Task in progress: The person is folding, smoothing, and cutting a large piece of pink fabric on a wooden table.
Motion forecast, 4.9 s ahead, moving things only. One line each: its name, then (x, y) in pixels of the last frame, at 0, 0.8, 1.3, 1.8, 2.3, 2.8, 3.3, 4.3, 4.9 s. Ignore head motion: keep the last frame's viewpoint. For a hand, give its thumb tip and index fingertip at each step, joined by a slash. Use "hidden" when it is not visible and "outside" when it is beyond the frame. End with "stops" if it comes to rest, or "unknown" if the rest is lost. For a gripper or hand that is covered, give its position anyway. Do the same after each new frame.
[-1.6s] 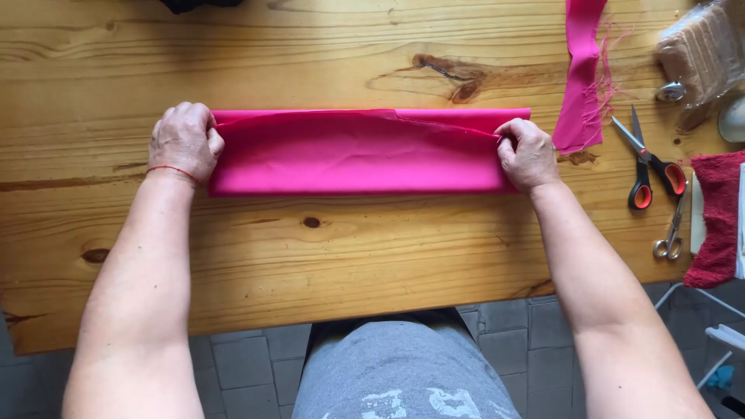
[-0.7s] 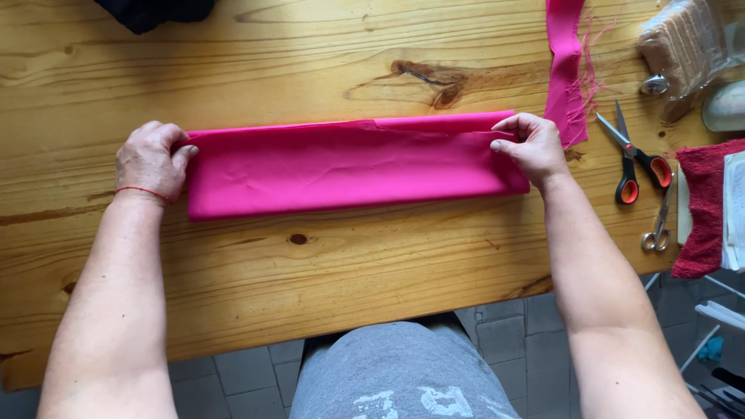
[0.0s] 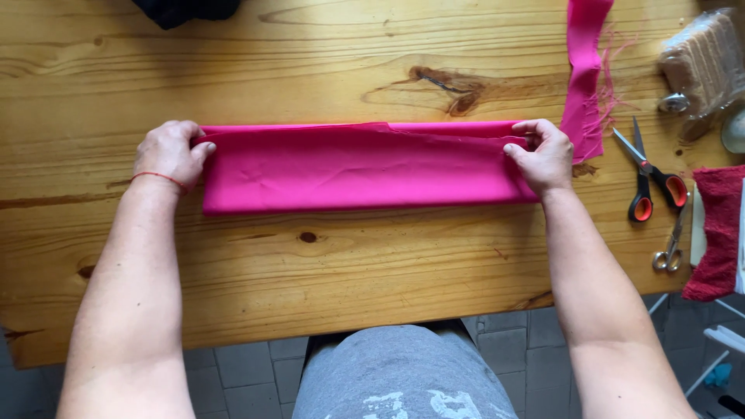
folded pink fabric piece: (370, 166) (365, 167) (362, 166) (365, 167) (367, 165) (374, 166) (450, 150) (575, 105) (516, 129)
left hand: (211, 145)/(203, 140) (215, 162)/(202, 165) (209, 175)/(188, 174) (342, 214)/(318, 151) (236, 183)/(191, 154) (239, 187)/(219, 177) (301, 91)/(293, 85) (490, 55)/outside (208, 210)/(177, 187)
right hand: (506, 144)/(514, 128) (522, 170)/(540, 151) (527, 173)/(550, 154) (384, 233)/(404, 163) (509, 177)/(554, 151) (514, 179)/(518, 176) (553, 218)/(551, 206) (566, 252)/(584, 246) (465, 175)/(472, 162)

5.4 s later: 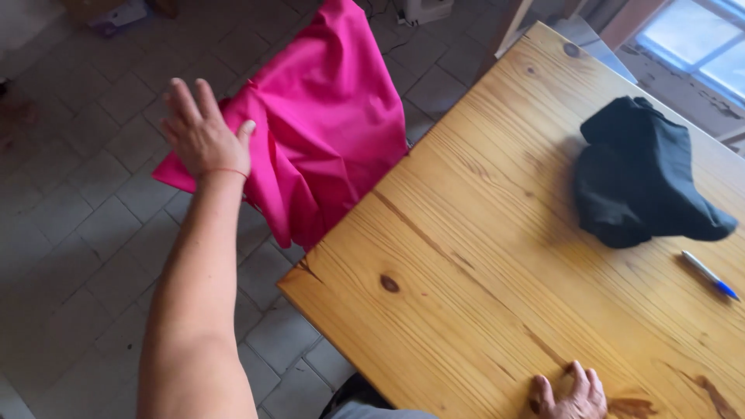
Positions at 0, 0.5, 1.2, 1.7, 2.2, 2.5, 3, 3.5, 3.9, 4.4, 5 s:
large pink fabric: (320, 134) (306, 135) (422, 192) (436, 239) (441, 243) (458, 256) (464, 248) (445, 250) (464, 276) (478, 316) (440, 266)
left hand: (252, 122)/(199, 81) (216, 123)/(211, 140) (559, 349)/(559, 359) (415, 356)/(432, 318) (451, 402)/(449, 403) (357, 306)/(360, 303) (295, 339)/(284, 350) (353, 411)/outside outside outside (263, 340)/(269, 340)
right hand: (535, 375)/(572, 362) (537, 380)/(576, 365) (516, 319)/(510, 299) (548, 361)/(551, 348) (462, 332)/(468, 303) (609, 357)/(616, 354) (613, 339)/(611, 346) (524, 373)/(549, 361) outside outside outside

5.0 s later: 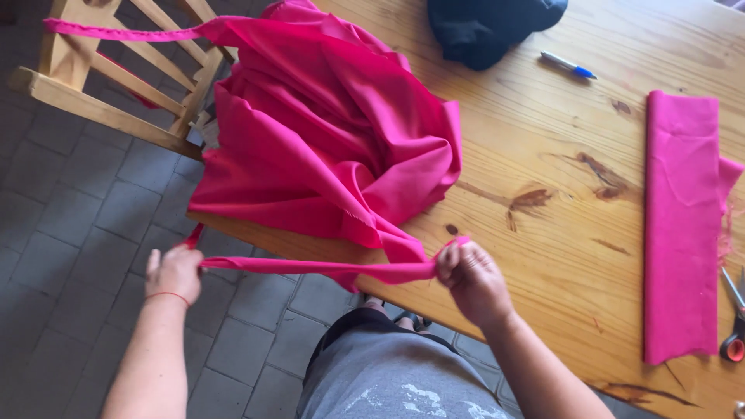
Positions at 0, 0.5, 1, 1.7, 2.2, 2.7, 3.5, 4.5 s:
large pink fabric: (332, 134) (321, 138) (334, 110) (423, 116) (450, 157) (441, 139) (444, 119) (456, 112)
black and red scissors: (737, 320) (737, 320) (737, 320) (737, 320) (737, 320) (727, 307) (641, 341) (646, 290)
left hand: (197, 265)/(207, 265) (129, 218)/(116, 198) (244, 149)/(268, 130) (571, 205)/(592, 177) (541, 234)/(535, 233) (553, 238)/(543, 238) (571, 238)/(601, 240) (577, 261)/(608, 263)
right hand: (466, 244)/(457, 263) (366, 268)/(360, 284) (634, 177)/(623, 177) outside (728, 302)/(726, 295) (719, 339)/(742, 334) (628, 385)/(599, 357) (607, 348)/(561, 322)

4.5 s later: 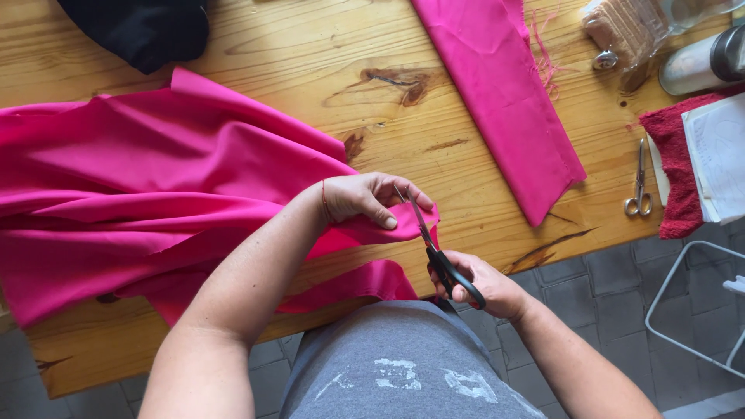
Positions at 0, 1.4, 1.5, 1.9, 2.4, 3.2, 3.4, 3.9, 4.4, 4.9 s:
large pink fabric: (157, 186) (173, 202) (174, 201) (207, 199) (283, 202) (284, 200) (276, 205) (242, 202) (225, 241) (227, 223)
black and red scissors: (434, 254) (576, 162) (566, 165) stops
left hand: (395, 229)/(431, 203) (386, 186)/(405, 174) (391, 182)/(408, 173) (367, 153)/(380, 121) (370, 182)/(381, 170) (489, 207)/(480, 205) (567, 185)/(573, 166) (368, 213)/(363, 204) (521, 237)/(548, 239) (353, 232)/(293, 192)
right hand: (455, 299)/(429, 277) (559, 196)/(591, 183) (491, 212)/(501, 195) (474, 303)/(471, 313) outside (742, 202)/(720, 200) (548, 242)/(568, 188) outside (575, 275)/(573, 164) (588, 275)/(570, 231)

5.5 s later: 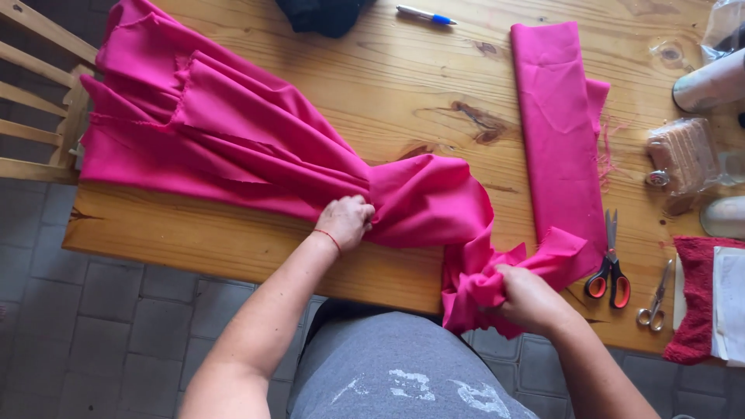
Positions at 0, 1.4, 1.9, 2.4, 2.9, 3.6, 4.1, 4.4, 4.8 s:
large pink fabric: (291, 157) (259, 140) (289, 140) (300, 141) (293, 142) (307, 86) (300, 90) (291, 75) (297, 87)
left hand: (372, 228)/(368, 221) (374, 136)/(386, 121) (349, 193)/(361, 157) (349, 207)/(359, 176) (345, 179)/(354, 174) (386, 168)/(387, 170) (359, 193)/(363, 190) (359, 163)/(363, 162) (379, 220)/(383, 217)
right hand: (479, 314)/(492, 296) (438, 234)/(442, 219) (466, 241)/(477, 234) (436, 256)/(472, 232) (437, 236)/(448, 229) (432, 153)/(461, 135) (395, 267)/(407, 262) (518, 87)/(516, 88) (398, 189)/(388, 168)

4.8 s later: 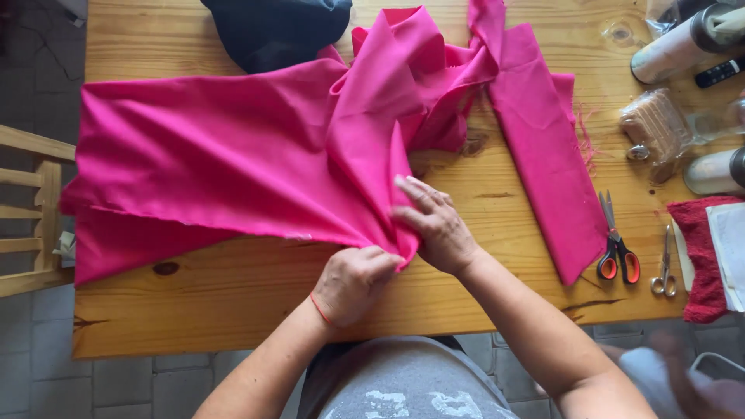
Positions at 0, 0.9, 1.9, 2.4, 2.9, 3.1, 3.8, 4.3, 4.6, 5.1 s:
large pink fabric: (285, 157) (380, 187) (350, 121) (353, 120) (373, 75) (352, 170) (342, 224) (337, 206) (340, 207) (335, 202)
left hand: (396, 269)/(400, 265) (177, 257)/(165, 248) (292, 89)/(297, 72) (143, 127)/(145, 123) (120, 193)/(108, 166) (124, 274)/(149, 239) (122, 361)/(141, 344) unknown

